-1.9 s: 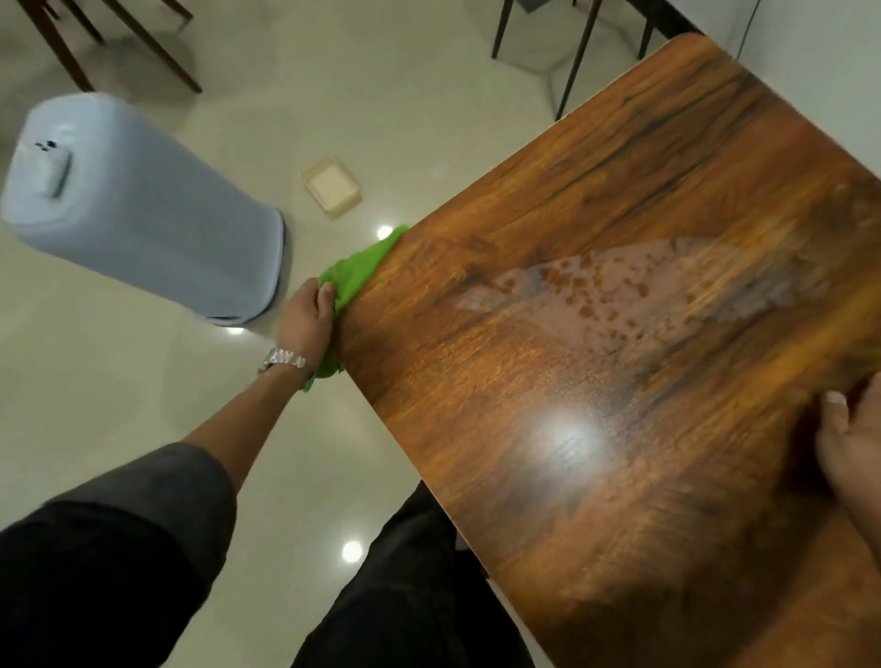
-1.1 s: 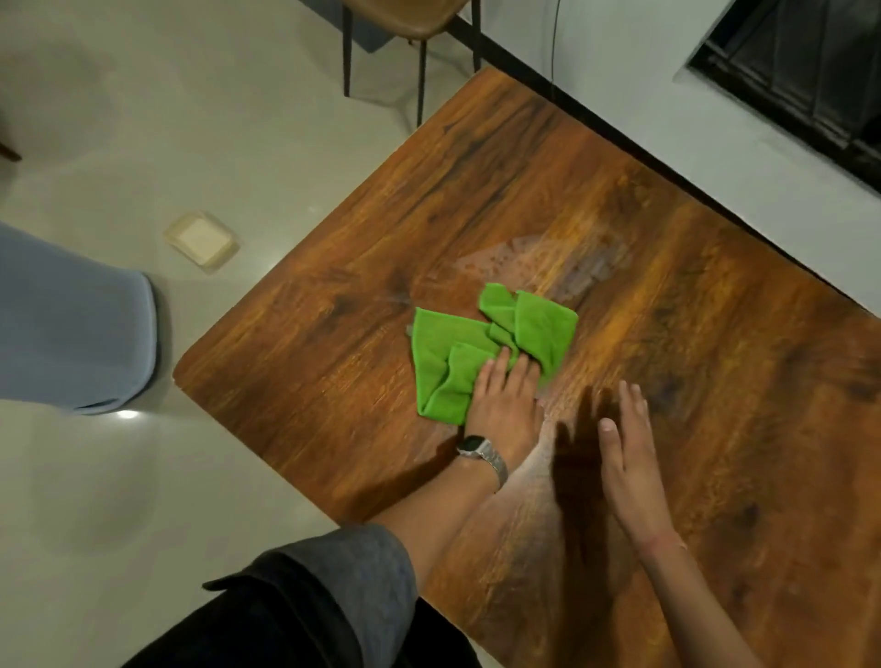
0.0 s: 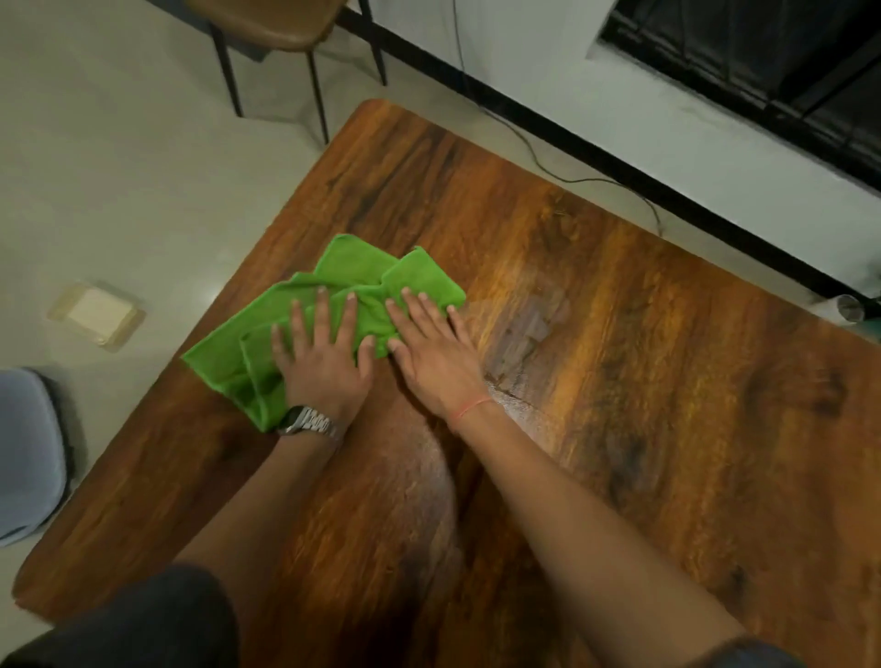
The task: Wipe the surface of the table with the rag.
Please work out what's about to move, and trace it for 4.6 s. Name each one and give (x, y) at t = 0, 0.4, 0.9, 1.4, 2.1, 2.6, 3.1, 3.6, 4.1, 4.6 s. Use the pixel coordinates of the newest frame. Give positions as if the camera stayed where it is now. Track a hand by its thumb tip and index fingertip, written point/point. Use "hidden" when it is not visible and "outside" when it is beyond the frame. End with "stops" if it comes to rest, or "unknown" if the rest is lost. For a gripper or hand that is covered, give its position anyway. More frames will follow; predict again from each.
green rag: (325, 322) (526, 288) (374, 401) (278, 343) (620, 589) outside (184, 607) (168, 569) outside outside
left hand: (379, 334)/(357, 295) (553, 330)/(550, 291) (382, 460)/(398, 409) (325, 382)/(312, 331) outside/(650, 634) outside (92, 603)/(32, 606) (101, 630)/(134, 594) outside outside
right hand: (406, 337)/(407, 298) (590, 343)/(594, 310) (393, 481)/(414, 431) (342, 382)/(354, 340) outside/(691, 639) outside outside/(203, 646) outside outside outside

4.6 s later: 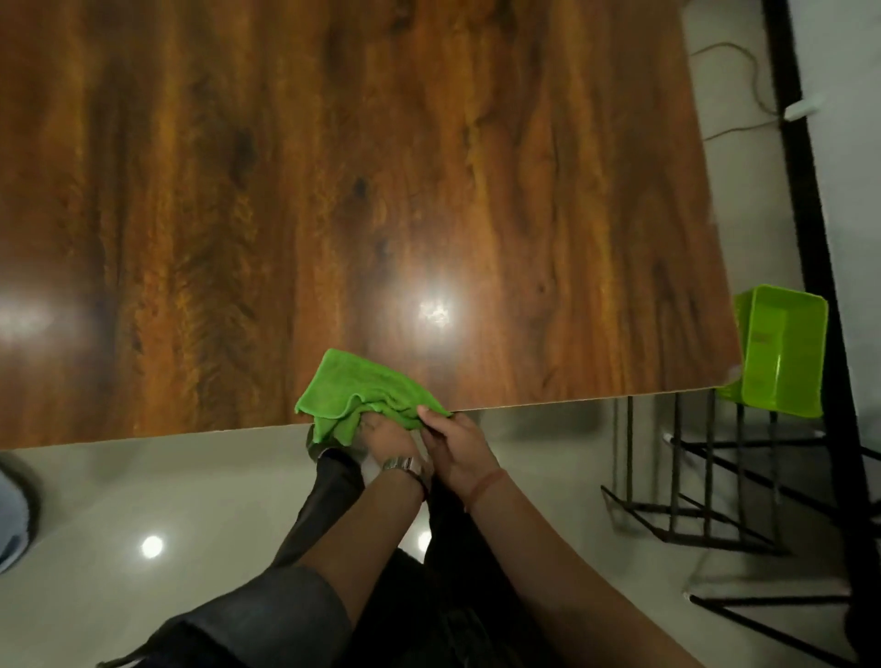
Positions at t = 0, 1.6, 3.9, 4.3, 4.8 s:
green rag: (365, 395) (660, 366) (417, 263) (416, 251) (357, 74)
left hand: (390, 422)/(391, 420) (581, 327)/(586, 282) (392, 229)/(403, 214) (347, 248)/(376, 219) (295, 54)/(304, 37)
right hand: (420, 415)/(412, 410) (698, 349)/(739, 346) (393, 304)/(363, 280) (414, 264)/(412, 234) (354, 69)/(349, 43)

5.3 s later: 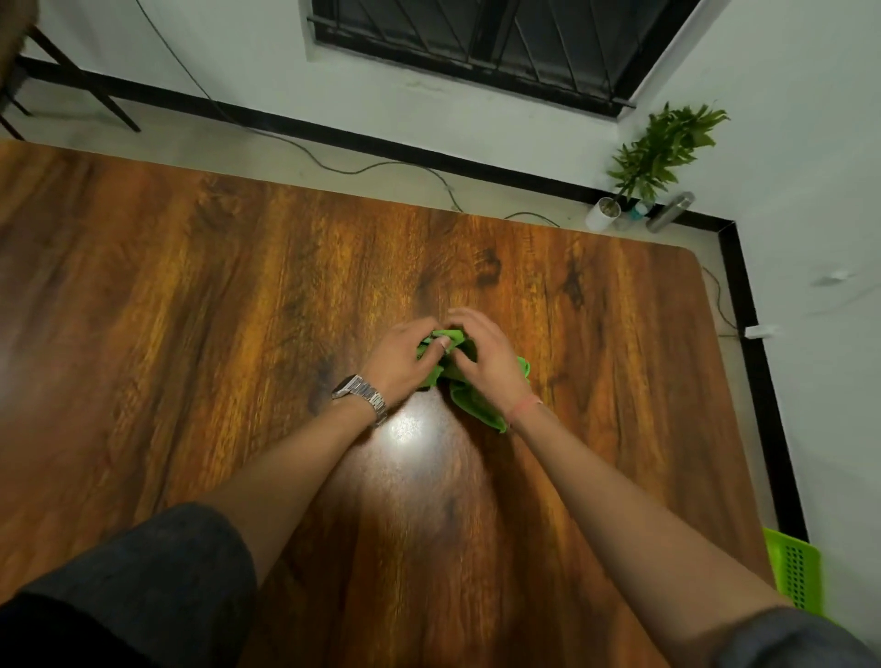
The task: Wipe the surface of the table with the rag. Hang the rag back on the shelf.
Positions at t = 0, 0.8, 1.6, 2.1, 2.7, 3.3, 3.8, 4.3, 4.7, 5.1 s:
green rag: (465, 375) (564, 331) outside outside outside outside outside outside outside outside
left hand: (447, 337)/(440, 348) (469, 300)/(479, 301) (867, 428)/(880, 437) outside outside outside outside outside outside (675, 662)/(702, 665)
right hand: (451, 352)/(444, 323) (691, 244)/(668, 239) outside outside outside outside outside outside outside outside

